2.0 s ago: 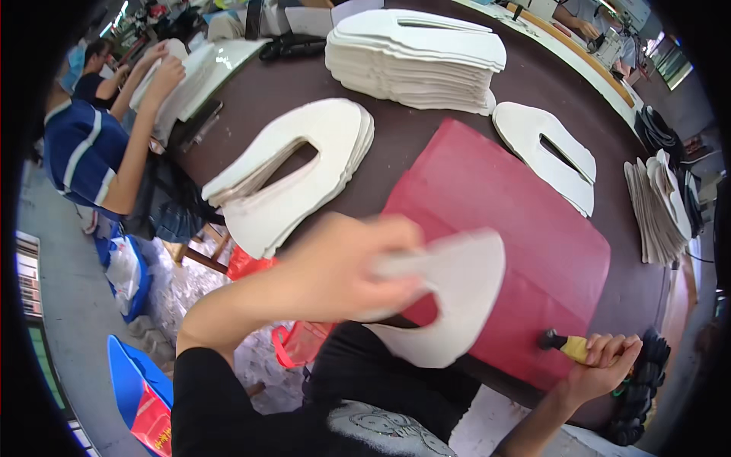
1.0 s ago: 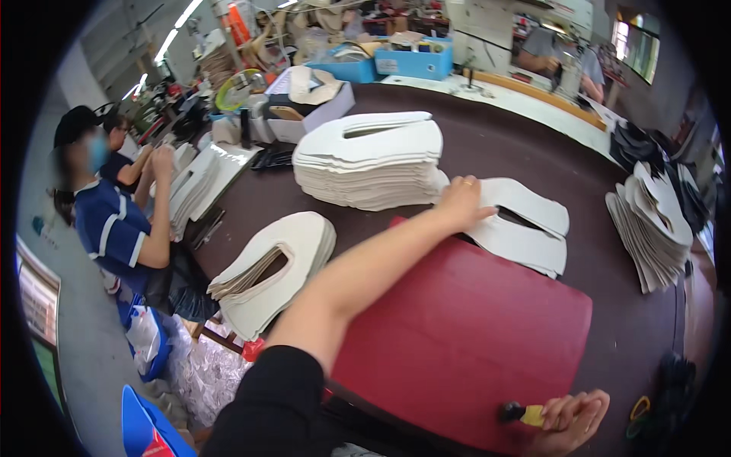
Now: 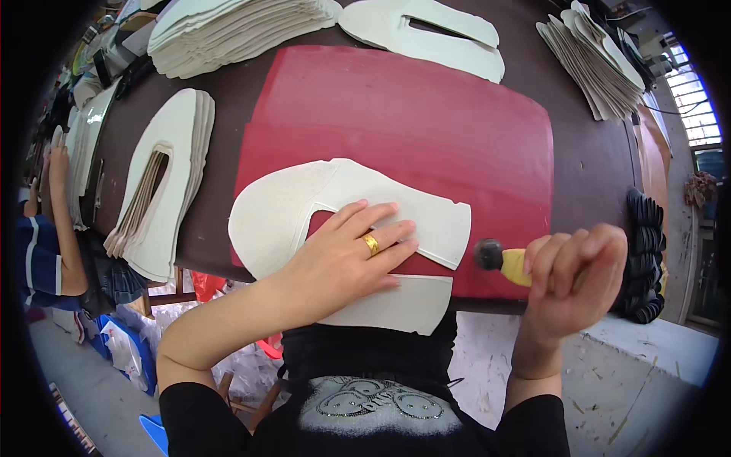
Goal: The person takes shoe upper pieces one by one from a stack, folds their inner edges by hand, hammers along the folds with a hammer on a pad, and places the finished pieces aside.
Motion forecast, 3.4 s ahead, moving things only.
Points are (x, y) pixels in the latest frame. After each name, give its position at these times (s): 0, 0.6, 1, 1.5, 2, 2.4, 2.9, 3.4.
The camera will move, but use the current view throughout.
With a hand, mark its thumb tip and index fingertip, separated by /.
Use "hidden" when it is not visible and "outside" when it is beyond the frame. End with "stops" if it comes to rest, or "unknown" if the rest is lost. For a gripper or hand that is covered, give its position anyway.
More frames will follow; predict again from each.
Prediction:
hammer with yellow-taped head and wooden handle: (520, 266) (447, 245) (491, 281) (426, 246) (372, 219) (357, 223) (334, 200) (299, 162)
white U-shaped shoe upper: (326, 206) (317, 223) (322, 222) (307, 224) (301, 227) (301, 228) (293, 221) (296, 224)
left hand: (381, 280)/(407, 241) (410, 260)/(402, 252) (413, 257)/(410, 249) (371, 243)/(371, 234) (345, 227)/(342, 220) (333, 218)/(328, 210) (312, 207)/(309, 197) (304, 214)/(304, 204)
right hand: (627, 243)/(587, 237) (541, 207)/(496, 217) (580, 258)/(536, 266) (524, 192)/(484, 218) (488, 159)/(430, 186) (505, 141)/(412, 151) (391, 121)/(362, 161) (369, 79)/(356, 140)

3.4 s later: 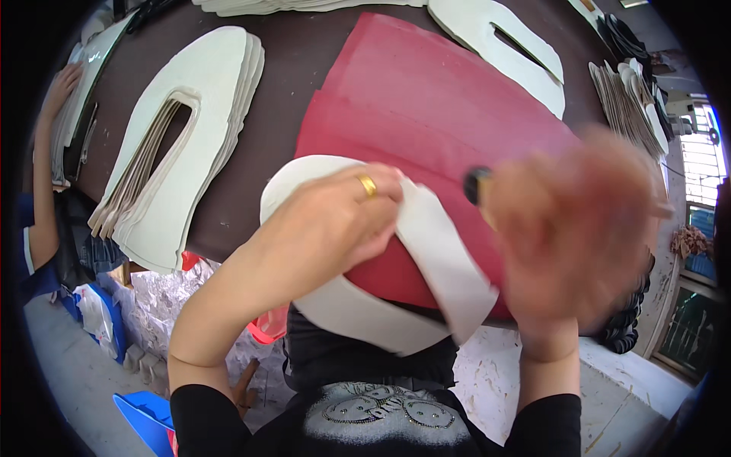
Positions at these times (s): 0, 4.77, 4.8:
hammer with yellow-taped head and wooden handle: (484, 194) (472, 276) (474, 256)
white U-shaped shoe upper: (360, 223) (435, 223) (433, 211)
left hand: (383, 219)/(390, 209) (396, 232)/(398, 225) (397, 233)/(399, 226)
right hand: (635, 191)/(579, 216) (592, 173)/(539, 200) (595, 175)/(549, 201)

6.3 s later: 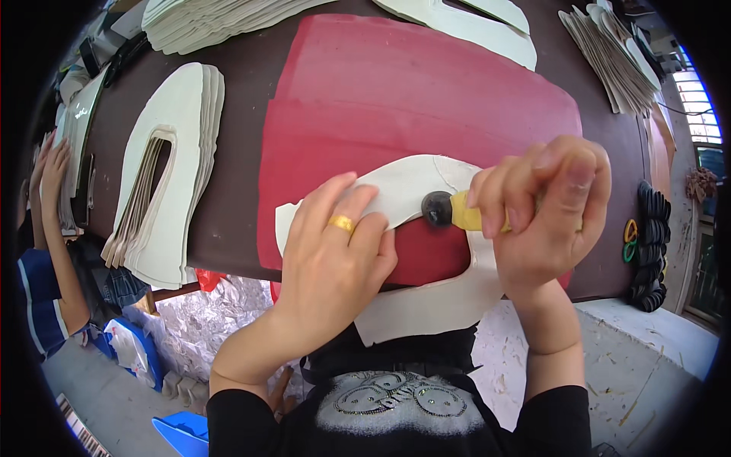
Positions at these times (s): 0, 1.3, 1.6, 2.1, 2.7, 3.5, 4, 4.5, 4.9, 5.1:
hammer with yellow-taped head and wooden handle: (467, 211) (374, 278) (327, 299) (400, 215) (531, 282) (569, 234) (570, 234) (584, 238) (579, 234) (572, 237)
white U-shaped shoe upper: (411, 194) (320, 231) (309, 232) (339, 232) (453, 247) (135, 136) (161, 149) (154, 132) stops
white U-shaped shoe upper: (455, 18) (455, 18) (455, 18) (455, 18) (455, 18) (455, 18) (455, 18) (448, 14) (440, 16) (454, 16)
left hand: (382, 228)/(384, 225) (305, 262)/(299, 258) (291, 263)/(284, 259) (281, 278)/(275, 273) (414, 220)/(404, 185) (88, 164)/(88, 143) (190, 217)/(178, 127) outside outside outside
right hand: (601, 152)/(561, 167) (395, 186)/(359, 204) (286, 195)/(290, 229) (619, 208)/(464, 217) (629, 283)/(591, 267) (638, 209)/(621, 206) (638, 210)/(619, 208) (648, 238)/(609, 204) (638, 216)/(608, 200) (633, 208)/(617, 200)

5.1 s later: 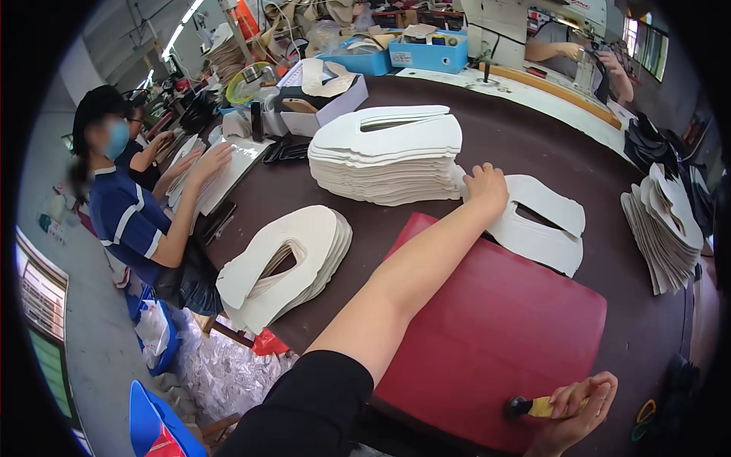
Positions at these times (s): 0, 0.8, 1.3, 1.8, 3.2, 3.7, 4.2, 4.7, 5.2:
hammer with yellow-taped head and wooden handle: (541, 407) (541, 404) (493, 387) (466, 391) stops
white U-shaped shoe upper: (520, 215) (411, 317) stops
stack of white shoe uppers: (286, 266) (286, 266) (282, 271) (273, 287) (269, 286) (276, 292) (275, 286) (278, 290) (268, 280)
left hand: (502, 194)/(490, 177) (321, 220)/(311, 198) (309, 237)/(305, 219) (289, 251)/(297, 236) (293, 254)/(304, 240) (295, 256)/(302, 241) (293, 256)/(303, 239) (292, 257)/(301, 242) (271, 251)/(278, 226)
right hand: (607, 383)/(594, 378) (577, 396)/(572, 399) (492, 405)/(494, 392) (484, 369)/(482, 357) (303, 226)/(304, 220) (310, 226)/(313, 223) (310, 213)/(309, 207) (305, 230)/(312, 216) (289, 234)/(328, 218)

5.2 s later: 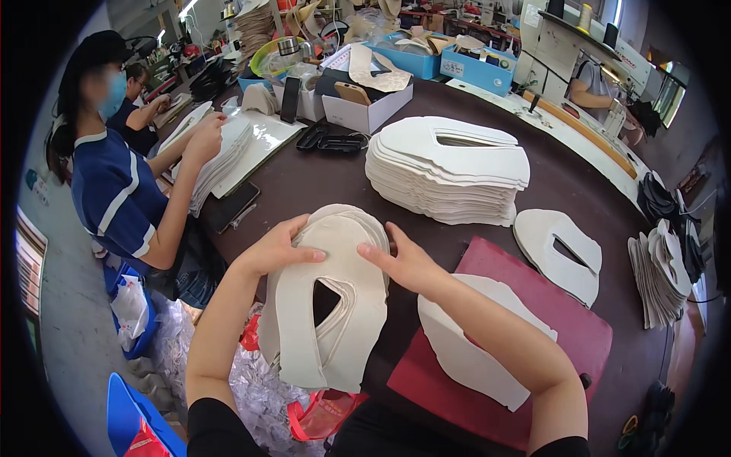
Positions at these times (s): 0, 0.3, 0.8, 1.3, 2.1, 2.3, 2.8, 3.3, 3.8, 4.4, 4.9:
hammer with yellow-taped head and wooden handle: (585, 383) (585, 383) (585, 383) (585, 383) (585, 383) (585, 383) (585, 383) (571, 422) (610, 373) (573, 413) (549, 426)
white U-shaped shoe upper: (463, 340) (463, 340) (463, 340) (463, 340) (458, 301) (446, 305) (460, 305) (466, 363) (450, 362) (462, 366) (464, 369)
stack of white shoe uppers: (326, 295) (322, 289) (272, 310) (355, 347) (690, 241) (671, 252) (670, 268) stops
left hand: (326, 259)/(328, 228) (306, 262)/(301, 212) (246, 346)/(219, 252) (223, 358)/(216, 221) (409, 307)/(411, 289) (387, 310)/(387, 293) (454, 326)/(460, 303) (486, 386)/(500, 342) (484, 398)/(505, 356) (502, 416)/(508, 410) (513, 411)/(513, 409)
right hand: (357, 245)/(385, 227) (337, 259)/(348, 228) (290, 334)/(296, 238) (427, 412)/(439, 255) (701, 263)/(701, 265) (683, 278)/(679, 286) (646, 309)/(650, 292) (560, 419)/(564, 381) (568, 402)/(577, 382) (604, 407)/(593, 388) (594, 405)/(578, 411)

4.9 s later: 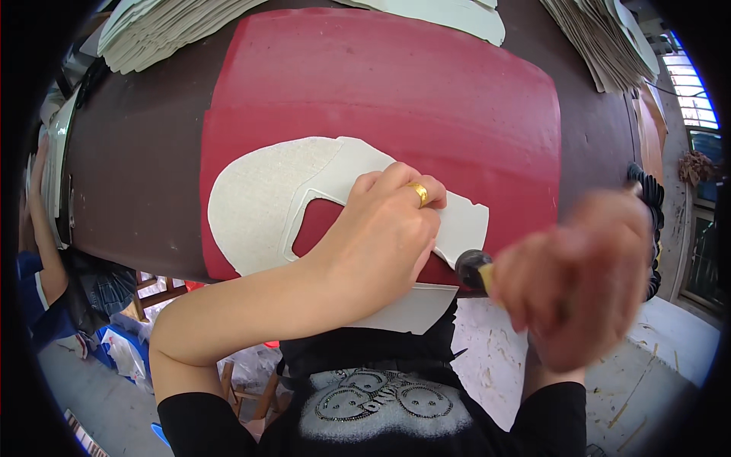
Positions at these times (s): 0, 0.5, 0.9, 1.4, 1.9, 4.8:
hammer with yellow-taped head and wooden handle: (489, 278) (496, 209) hidden hidden hidden (246, 450)
white U-shaped shoe upper: (320, 197) (313, 204) (295, 194) (292, 189) (293, 189) (232, 243)
left hand: (422, 240)/(421, 236) (389, 230)/(381, 229) (403, 236)/(396, 215) (398, 230)/(407, 210) (399, 234)/(398, 217) (294, 285)/(287, 279)
right hand: (592, 239)/(548, 249) (606, 136)/(570, 140) (588, 118)/(541, 117) (584, 120)/(545, 122) (578, 117)/(544, 122) (491, 456)/(387, 408)

